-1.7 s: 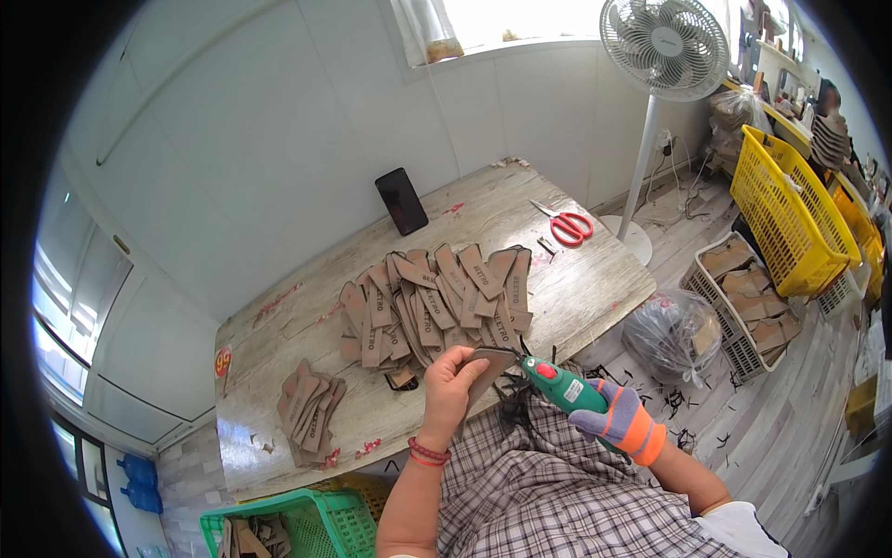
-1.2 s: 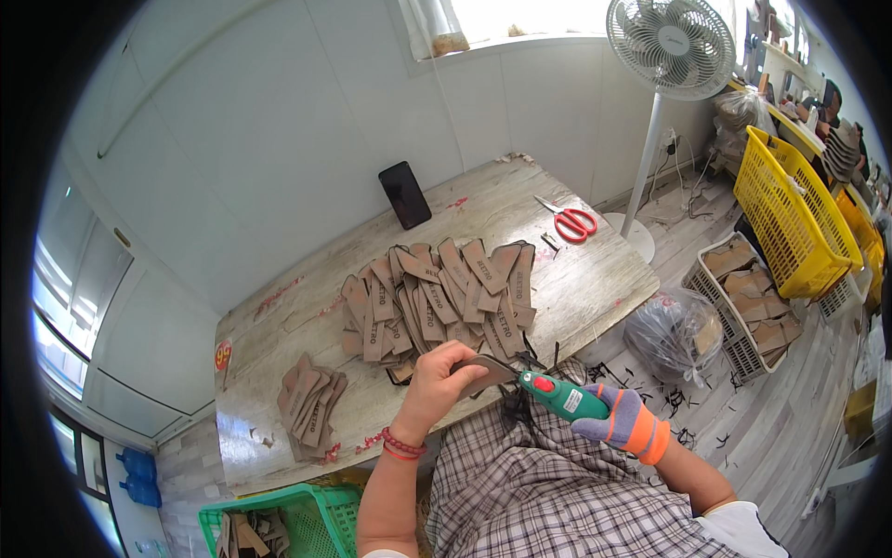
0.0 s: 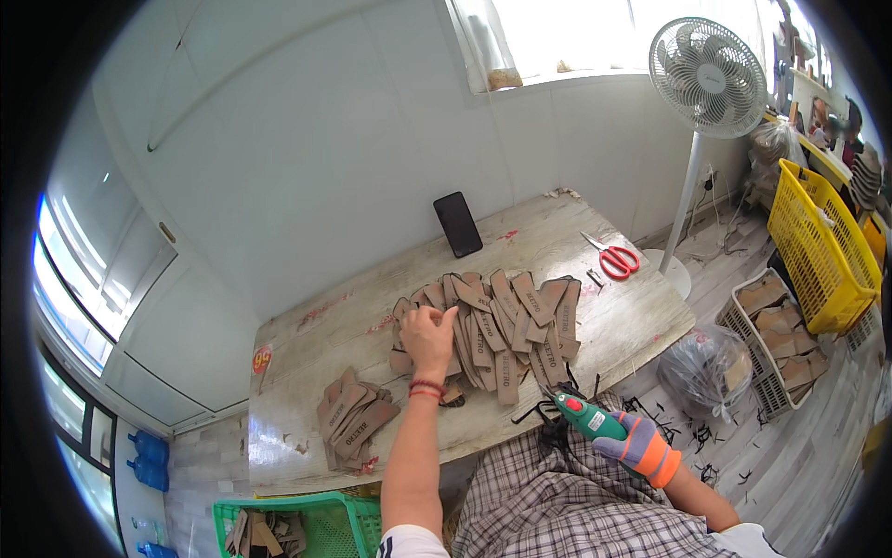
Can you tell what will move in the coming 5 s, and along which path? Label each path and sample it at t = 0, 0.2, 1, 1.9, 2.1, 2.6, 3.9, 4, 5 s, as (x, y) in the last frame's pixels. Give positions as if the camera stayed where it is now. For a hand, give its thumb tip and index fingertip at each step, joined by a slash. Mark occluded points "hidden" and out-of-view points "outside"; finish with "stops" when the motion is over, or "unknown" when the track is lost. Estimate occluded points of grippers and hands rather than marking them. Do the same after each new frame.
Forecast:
green electric scissors: (588, 417) (594, 410) (601, 396) (609, 398) (610, 401) (605, 412) (583, 412) (590, 409) (583, 405)
brown printed fabric piece: (471, 294) (474, 292) (562, 367) (554, 404) (547, 404) (543, 388) (515, 411) (497, 405) (378, 422)
left hand: (452, 313)/(438, 319) (469, 293)/(459, 298) (538, 356)/(537, 356) (541, 378)/(546, 374) (538, 377)/(542, 374) (531, 380)/(528, 380) (505, 399)/(499, 400) (492, 397)/(485, 398) (457, 361)/(453, 356)
right hand: (596, 446)/(600, 428) (597, 439)/(602, 421) (599, 426)/(607, 404) (607, 429)/(614, 403) (608, 431)/(615, 403) (610, 441)/(614, 414) (595, 440)/(598, 417) (598, 438)/(600, 416) (588, 434)/(592, 414)

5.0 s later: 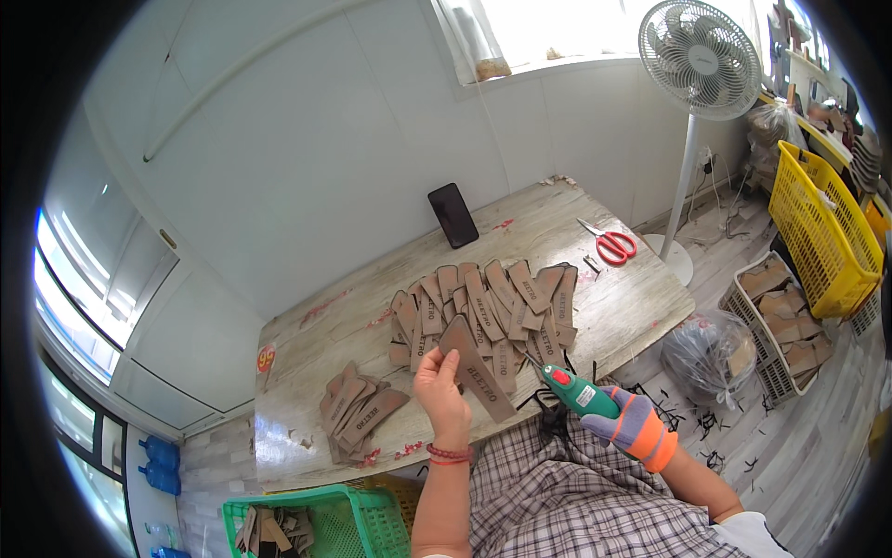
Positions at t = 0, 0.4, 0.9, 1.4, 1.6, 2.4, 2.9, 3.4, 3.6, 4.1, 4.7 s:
green electric scissors: (578, 393) (595, 383) (603, 383) (605, 390) (605, 391) (600, 408) (597, 408) (601, 397) (599, 400) (588, 405) (587, 401)
brown printed fabric piece: (475, 371) (548, 360) (571, 388) (537, 400) (530, 398) (524, 387) (539, 403) (466, 344) (504, 360) (497, 358) (452, 380)
left hand: (450, 352)/(447, 348) (527, 351)/(520, 351) (551, 373)/(549, 370) (530, 371)/(534, 366) (525, 369)/(530, 367) (519, 379)/(515, 378) (540, 393)/(533, 392) (456, 372)/(456, 369) (520, 390)/(520, 387) (527, 376)/(526, 369) (478, 383)/(472, 378)
right hand: (583, 423)/(589, 401) (595, 415)/(602, 392) (602, 413)/(609, 389) (606, 421)/(612, 394) (606, 424)/(612, 395) (609, 440)/(611, 407) (605, 440)/(607, 406) (604, 427)/(609, 402) (602, 428)/(609, 407) (590, 436)/(601, 411) (589, 430)/(597, 409)

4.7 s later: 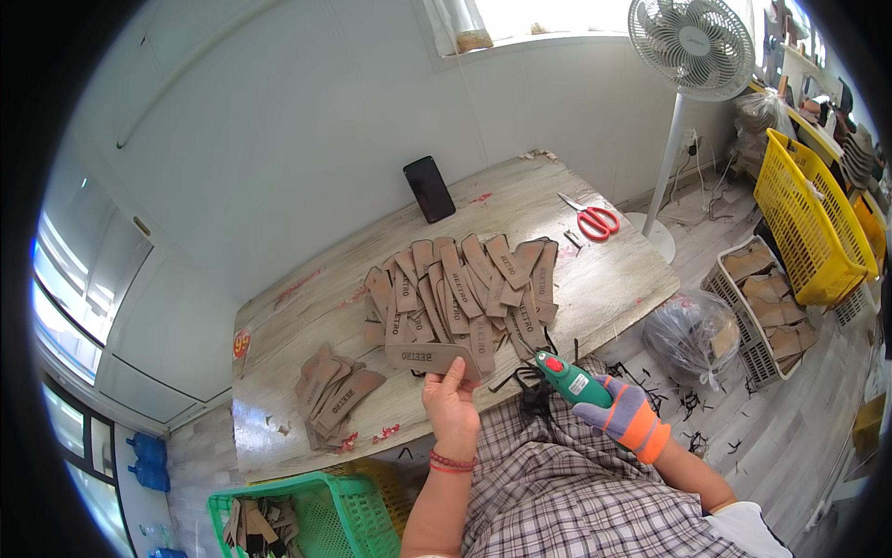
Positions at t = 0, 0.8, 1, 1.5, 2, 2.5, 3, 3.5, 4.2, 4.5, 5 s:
green electric scissors: (571, 381) (555, 390) (555, 389) (557, 382) (571, 377) (566, 377) (556, 375) (570, 373) (581, 369) (582, 371) (583, 378)
brown printed fabric piece: (429, 359) (449, 367) (450, 367) (460, 373) (328, 390) stops
brown printed fabric piece: hidden hidden hidden hidden hidden (431, 328) (439, 344) (519, 344) (543, 380) (515, 379) (501, 371)
left hand: (457, 362)/(451, 357) (489, 357)/(479, 351) (491, 356)/(480, 351) (509, 368)/(500, 359) (390, 306)/(389, 308) (415, 316)/(408, 323) (420, 336)/(416, 332) (495, 339)/(490, 338) (522, 360)/(521, 355) (505, 352)/(508, 348) (498, 349)/(500, 346)
right hand: (574, 412)/(582, 389) (560, 424)/(570, 394) (561, 422)/(570, 393) (561, 414)/(569, 389) (577, 404)/(580, 382) (571, 405)/(579, 386) (560, 406)/(569, 385) (570, 404)/(580, 380) (582, 399)/(588, 374) (584, 403)/(591, 378) (586, 411)/(591, 383)

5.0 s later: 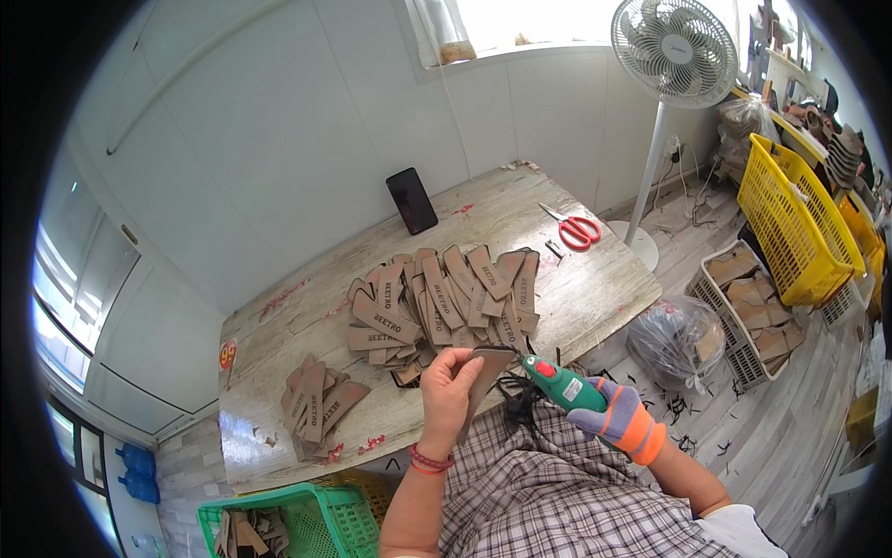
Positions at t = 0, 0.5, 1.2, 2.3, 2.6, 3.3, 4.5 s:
brown printed fabric piece: (482, 381) (486, 372) (494, 381) (469, 356) (393, 364) hidden hidden
brown printed fabric piece: (383, 321) (383, 321) (383, 321) (383, 321) (383, 321) (381, 317) (537, 383)
left hand: (479, 360)/(481, 356) (478, 365)/(475, 363) (497, 362)/(496, 362) (499, 365)/(498, 363) (401, 366)/(399, 362) (361, 309)/(360, 315) (516, 366)/(520, 364)

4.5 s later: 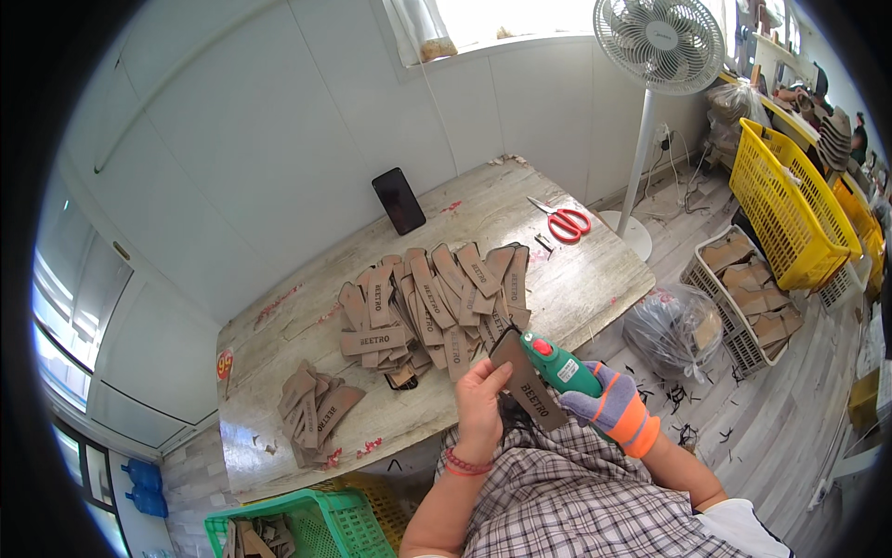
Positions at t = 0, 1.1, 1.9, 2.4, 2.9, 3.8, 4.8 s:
green electric scissors: (560, 368) (558, 391) (557, 383) (552, 390) (549, 390) (546, 390) (547, 376)
brown printed fabric piece: (527, 382) (471, 377) (464, 372) (459, 358) (453, 353) hidden hidden
brown printed fabric piece: (372, 340) (372, 340) (372, 340) (372, 340) (372, 340) (372, 340) (485, 344)
left hand: (507, 364)/(511, 362) (473, 370)/(469, 371) (469, 354)/(465, 351) (481, 380)/(478, 372) (490, 373)/(487, 364) (346, 353)/(350, 363) (468, 343)/(468, 344)
right hand: (562, 398)/(568, 376) (569, 424)/(571, 394) (565, 415)/(567, 387) (555, 421)/(565, 397) (553, 422)/(562, 396) (554, 419)/(559, 399) (548, 411)/(557, 381)

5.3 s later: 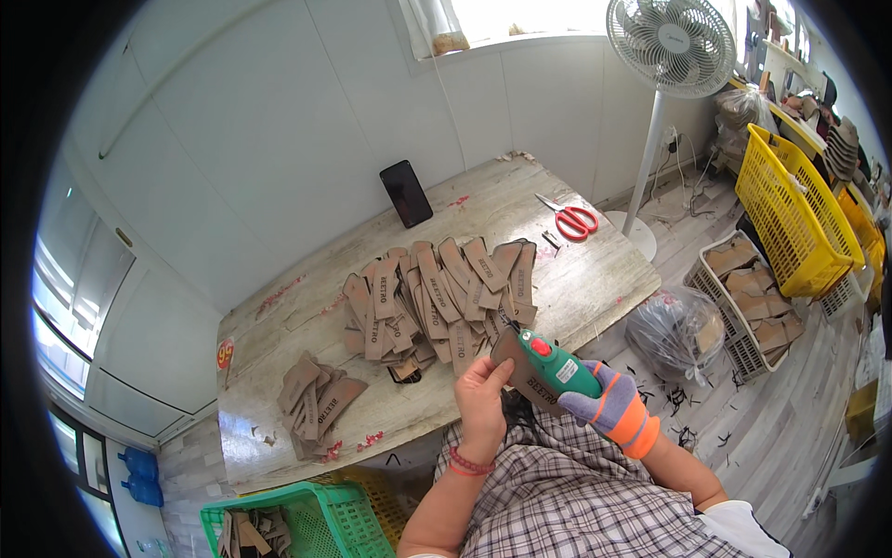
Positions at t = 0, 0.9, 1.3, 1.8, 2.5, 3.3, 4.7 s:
green electric scissors: (559, 367) (558, 379) (553, 388) (550, 396) (544, 390) (571, 379) (550, 385)
brown printed fabric piece: (527, 374) (479, 374) (476, 372) (471, 375) (490, 389) (479, 342) (385, 373)
left hand: (507, 360)/(509, 359) (472, 361)/(475, 357) (466, 368)/(466, 363) (466, 372)/(462, 369) (496, 384)/(492, 381) (499, 375)/(495, 361) (401, 377)/(393, 368)
right hand: (561, 399)/(569, 373) (563, 412)/(568, 379) (558, 421)/(566, 391) (561, 427)/(565, 399) (554, 421)/(559, 393) (574, 410)/(581, 391) (555, 414)/(560, 396)

